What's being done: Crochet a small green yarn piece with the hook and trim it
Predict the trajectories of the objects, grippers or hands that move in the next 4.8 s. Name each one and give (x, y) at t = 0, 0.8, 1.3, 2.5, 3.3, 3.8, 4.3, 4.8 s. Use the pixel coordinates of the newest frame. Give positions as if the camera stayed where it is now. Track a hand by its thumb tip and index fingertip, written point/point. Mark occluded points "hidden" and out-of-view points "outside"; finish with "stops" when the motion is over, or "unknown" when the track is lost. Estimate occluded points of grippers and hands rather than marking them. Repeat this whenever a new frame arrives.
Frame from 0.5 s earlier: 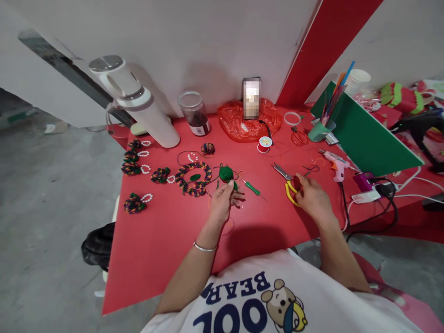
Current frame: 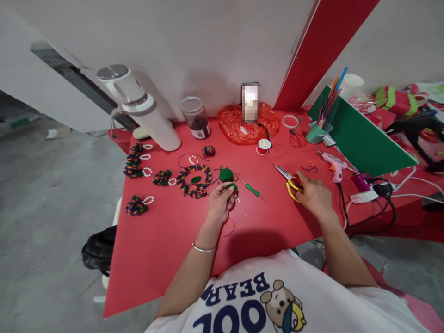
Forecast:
yellow-handled scissors: (290, 181) (258, 214) stops
small green crocheted piece: (232, 187) (234, 189) (237, 191) (237, 198) stops
left hand: (235, 186)/(232, 185) (236, 191)/(230, 188) (240, 192)/(238, 192) (240, 190)/(237, 195) (240, 191)/(238, 196) (240, 192)/(239, 198) stops
right hand: (296, 188)/(299, 173) (256, 206)/(243, 214) (256, 205)/(243, 212) (257, 208)/(244, 217) stops

